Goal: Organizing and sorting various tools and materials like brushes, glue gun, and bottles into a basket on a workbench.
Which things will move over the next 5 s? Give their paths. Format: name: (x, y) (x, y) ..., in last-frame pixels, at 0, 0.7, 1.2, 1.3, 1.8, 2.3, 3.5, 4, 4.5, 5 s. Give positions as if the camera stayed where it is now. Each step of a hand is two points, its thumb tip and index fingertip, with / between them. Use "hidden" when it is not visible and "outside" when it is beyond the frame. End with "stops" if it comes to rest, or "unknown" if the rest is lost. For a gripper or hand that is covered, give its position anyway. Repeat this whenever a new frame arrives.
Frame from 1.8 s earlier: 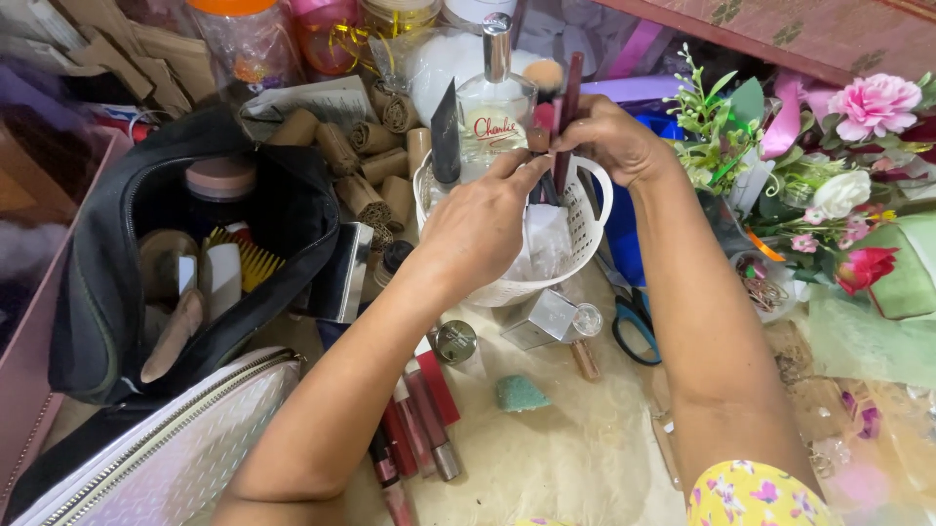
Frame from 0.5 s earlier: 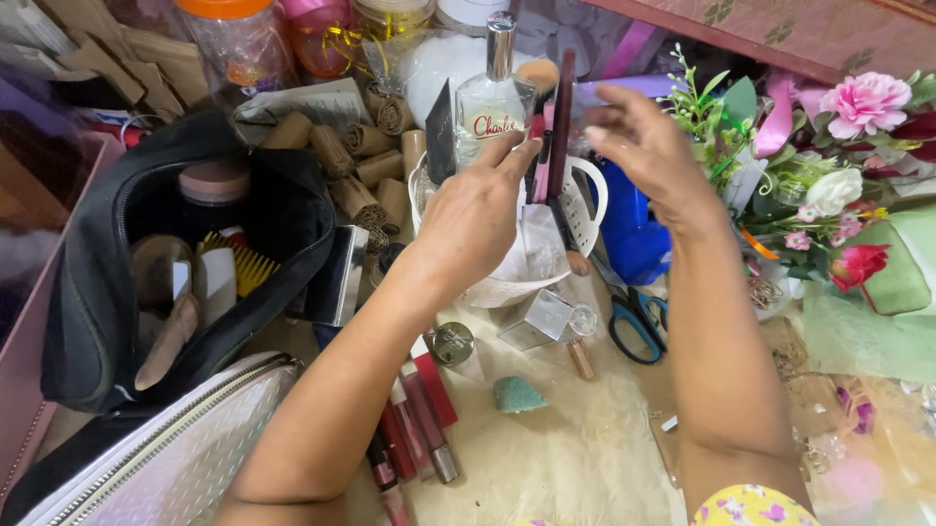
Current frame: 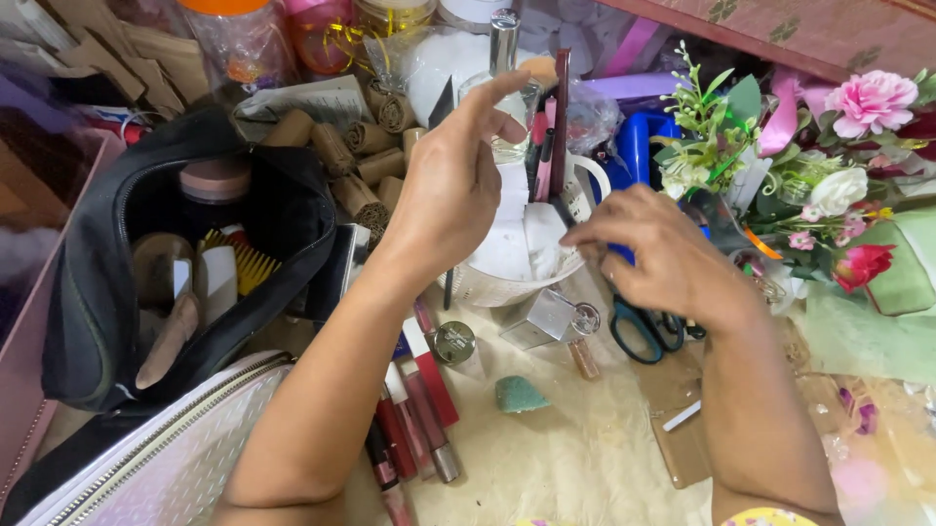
thin black makeup brush: hidden (479, 214) (732, 81) (762, 64) (583, 137) (554, 116) hidden hidden (579, 119) (590, 113)
black makeup brush with small brown tip: (569, 224) (574, 203) (581, 176) (581, 176) (581, 176) (555, 165) (569, 161) (568, 158) (573, 157) (583, 154)
dark red cosmetic pencil: (560, 124) (560, 124) (560, 124) (560, 124) (560, 124) (551, 116) (590, 124) (589, 120) (590, 138) (602, 140)
large fluffy powder brush: (540, 76) (540, 76) (540, 76) (540, 76) (540, 76) (540, 76) (567, 97) (565, 96) (565, 87) (573, 85)
left hand: (473, 144)/(520, 79) (400, 93)/(522, 60) (536, 132)/(549, 119) (557, 186)/(562, 181) (544, 224)/(550, 182) (549, 231)/(560, 186) (556, 239)/(550, 168) (553, 239)/(547, 167) (552, 237)/(551, 169) (434, 131)/(426, 48)
right hand: (606, 251)/(567, 244) (539, 199)/(525, 189) (677, 92)/(663, 103) (719, 69)/(714, 65) (566, 152)/(566, 147) (560, 120)/(552, 94) (568, 144)/(585, 71) (568, 148)/(598, 79) (578, 160)/(611, 96) (679, 183)/(736, 98)

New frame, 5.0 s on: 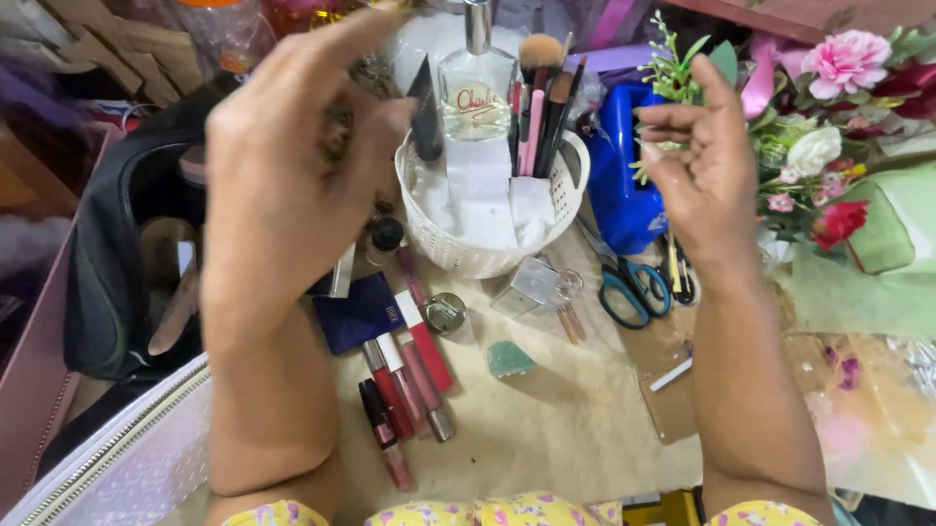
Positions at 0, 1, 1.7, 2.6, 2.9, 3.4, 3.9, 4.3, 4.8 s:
small piece of clear tape: hidden hidden (682, 205) (676, 212) (676, 214) (657, 213) (537, 200) (552, 161) (555, 132)
left hand: (404, 99)/(389, 21) (344, 94)/(331, 31) (382, 125)/(364, 42) (392, 119)/(378, 47) (387, 119)/(379, 47) (471, 163)/(466, 91) (528, 191)/(530, 180) (508, 177)/(518, 169) (472, 123)/(468, 52)
right hand: (648, 147)/(695, 61) (664, 188)/(669, 209) (689, 213)/(687, 231) (669, 217)/(670, 240) (673, 223)/(671, 239) (678, 208)/(654, 219) (552, 214)/(532, 209) (568, 173)/(557, 136) (568, 142)/(572, 151)

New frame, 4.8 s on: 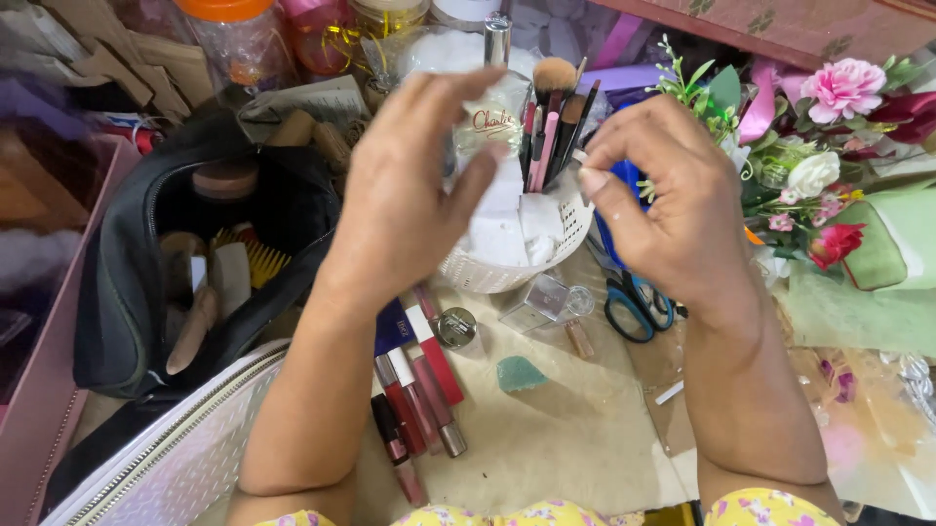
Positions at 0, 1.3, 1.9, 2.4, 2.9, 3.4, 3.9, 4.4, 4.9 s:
clear Charlie perfume bottle: (491, 111) (497, 93) (492, 110) (494, 101) (498, 72) (514, 91) (543, 288) (580, 436) (572, 440)
white foam square: (500, 178) (489, 159) (486, 175) (496, 168) (515, 151) (557, 174) (595, 335) (612, 379) (619, 405)
small piece of clear tape: (581, 158) (556, 180) (527, 187) hidden hidden hidden (618, 277) (632, 309) (644, 335)
left hand: (501, 149)/(501, 81) (512, 100)/(476, 55) (507, 119)/(478, 73) (509, 108)/(475, 65) (507, 81)/(468, 17) (516, 96)/(482, 50) (559, 312)/(545, 257) (593, 463)/(593, 397) (593, 480)/(584, 421)
right hand: (593, 168)/(597, 177) (566, 180)/(554, 166) (541, 199)/(524, 182) (558, 195)/(547, 175) (560, 164)/(564, 128) (598, 171)/(605, 143) (623, 301)/(632, 280) (638, 372)/(651, 373) (630, 377)/(642, 379)

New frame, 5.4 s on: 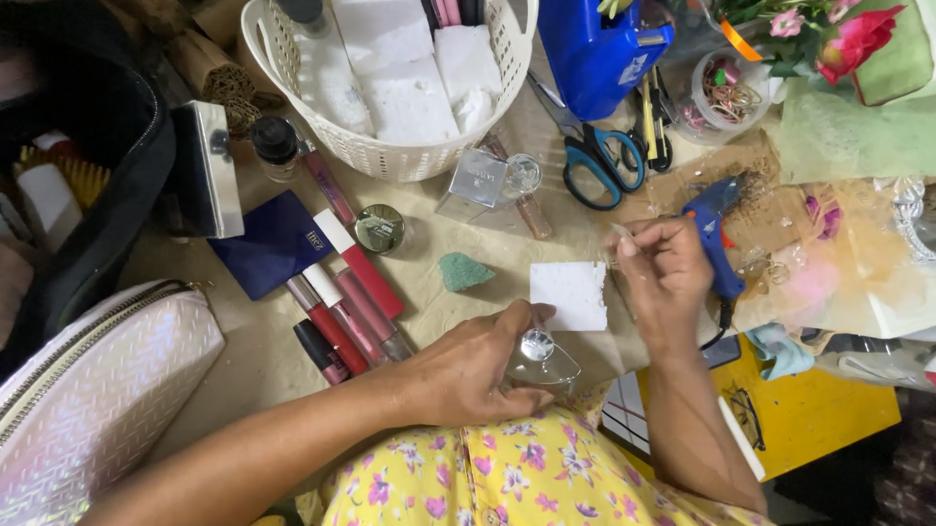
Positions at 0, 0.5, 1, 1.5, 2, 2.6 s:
clear Charlie perfume bottle: (540, 365) (517, 377) (520, 376) (555, 364) (552, 352) (431, 306)
small piece of clear tape: (617, 237) (593, 291) hidden hidden hidden hidden
left hand: (549, 400)/(545, 323) (514, 414)/(522, 336) (512, 412)/(526, 332) (540, 398)/(547, 337) (544, 395)/(541, 336) (443, 344)/(437, 258)
right hand: (620, 243)/(632, 242) (588, 299)/(594, 298) (574, 297)/(590, 301) (563, 286)/(567, 282) (561, 285)/(559, 248) (695, 252)/(737, 247)

